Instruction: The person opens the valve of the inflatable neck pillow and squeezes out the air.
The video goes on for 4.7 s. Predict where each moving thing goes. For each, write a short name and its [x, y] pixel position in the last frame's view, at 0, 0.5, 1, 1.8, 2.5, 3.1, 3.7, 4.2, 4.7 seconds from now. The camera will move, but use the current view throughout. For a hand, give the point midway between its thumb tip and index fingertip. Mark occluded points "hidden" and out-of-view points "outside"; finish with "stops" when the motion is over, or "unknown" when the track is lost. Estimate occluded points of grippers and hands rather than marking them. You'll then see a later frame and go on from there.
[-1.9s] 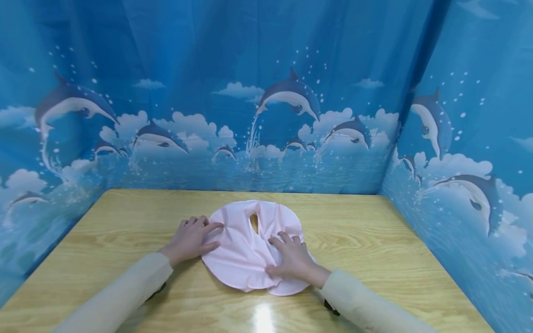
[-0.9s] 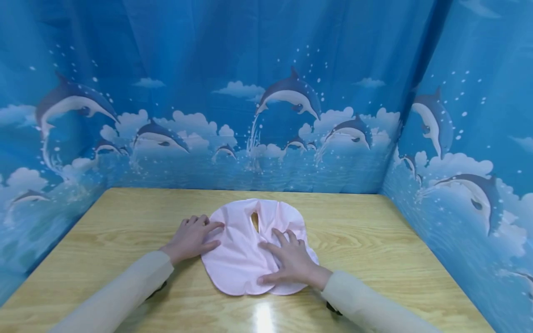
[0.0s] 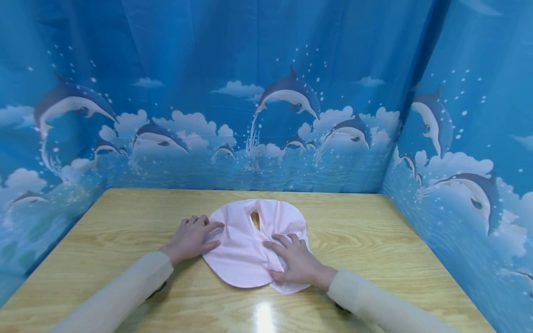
right hand: [265, 259] [266, 259] [263, 261] [262, 260] [262, 250] [262, 251] [255, 257] [249, 260] [247, 260]

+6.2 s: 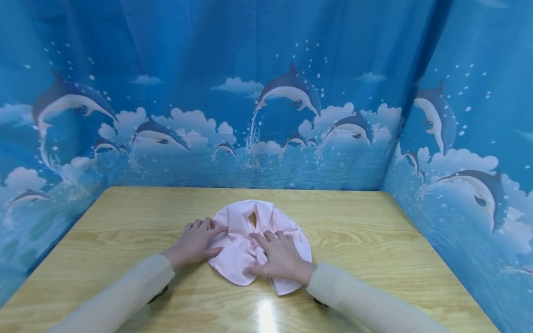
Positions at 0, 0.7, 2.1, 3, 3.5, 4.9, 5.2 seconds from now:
right hand: [246, 252] [242, 257] [251, 257] [253, 240] [250, 234] [250, 240] [247, 239]

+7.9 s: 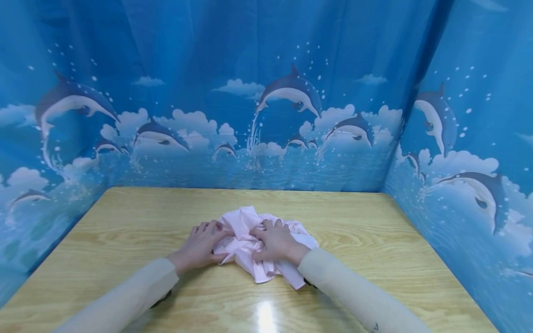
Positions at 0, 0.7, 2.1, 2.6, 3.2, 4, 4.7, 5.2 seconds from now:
right hand: [250, 245] [249, 240] [250, 240] [251, 243] [251, 243] [255, 236] [275, 242] [260, 249]

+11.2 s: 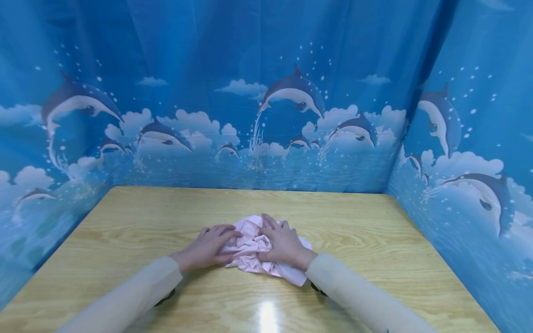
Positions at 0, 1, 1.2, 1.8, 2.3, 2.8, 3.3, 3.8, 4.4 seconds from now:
right hand: [256, 246] [253, 244] [253, 243] [255, 241] [259, 244] [269, 245] stops

